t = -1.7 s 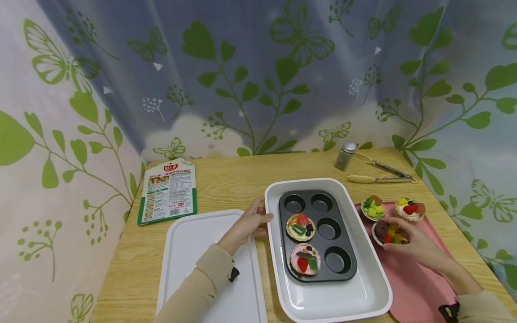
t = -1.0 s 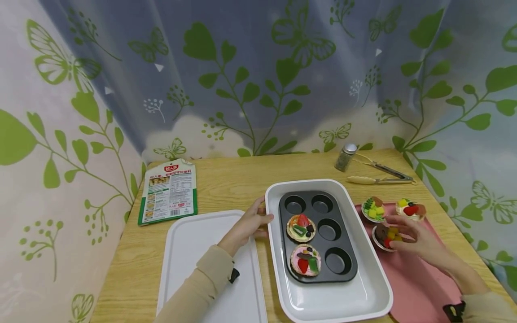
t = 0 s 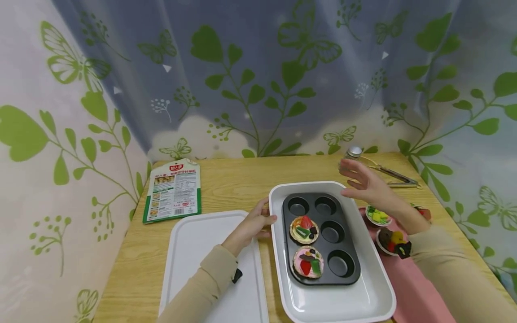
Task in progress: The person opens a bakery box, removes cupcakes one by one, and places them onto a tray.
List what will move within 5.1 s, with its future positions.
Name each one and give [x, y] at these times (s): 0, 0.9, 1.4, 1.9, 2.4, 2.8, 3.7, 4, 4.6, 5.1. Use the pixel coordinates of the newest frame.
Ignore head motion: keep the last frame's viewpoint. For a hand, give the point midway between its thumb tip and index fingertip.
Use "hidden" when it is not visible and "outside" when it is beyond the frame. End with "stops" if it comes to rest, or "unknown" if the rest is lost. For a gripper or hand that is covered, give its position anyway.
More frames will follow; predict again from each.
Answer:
cream cupcake with strawberries, blueberries and leaves: [304, 230] [304, 230] [304, 229] [304, 228] [304, 228] [304, 228] [322, 196] [338, 187] [384, 183] [419, 203]
right hand: [337, 174] [300, 215] [299, 225] [298, 226] [297, 228] [297, 227] [312, 194] [328, 185] [371, 180] [406, 196]

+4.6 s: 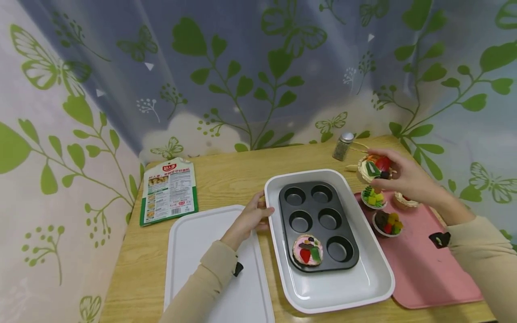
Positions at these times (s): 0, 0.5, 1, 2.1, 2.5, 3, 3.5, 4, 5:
cream cupcake with strawberries, blueberries and leaves: [375, 169] [410, 186] [428, 208] [420, 224] [421, 224] [421, 229] stops
right hand: [363, 167] [398, 180] [411, 199] [406, 213] [404, 213] [416, 197] [400, 152] [336, 166] [297, 230]

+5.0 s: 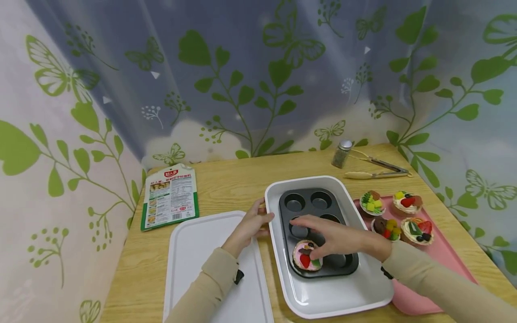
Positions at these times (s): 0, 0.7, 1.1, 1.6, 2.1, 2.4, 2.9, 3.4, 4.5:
pink frosted cupcake with strawberry: [308, 257] [307, 259] [308, 259] [308, 260] [315, 230] [362, 199] [415, 205] [415, 245] [400, 260]
right hand: [296, 234] [298, 259] [299, 259] [299, 259] [306, 228] [345, 196] [394, 201] [394, 238] [380, 253]

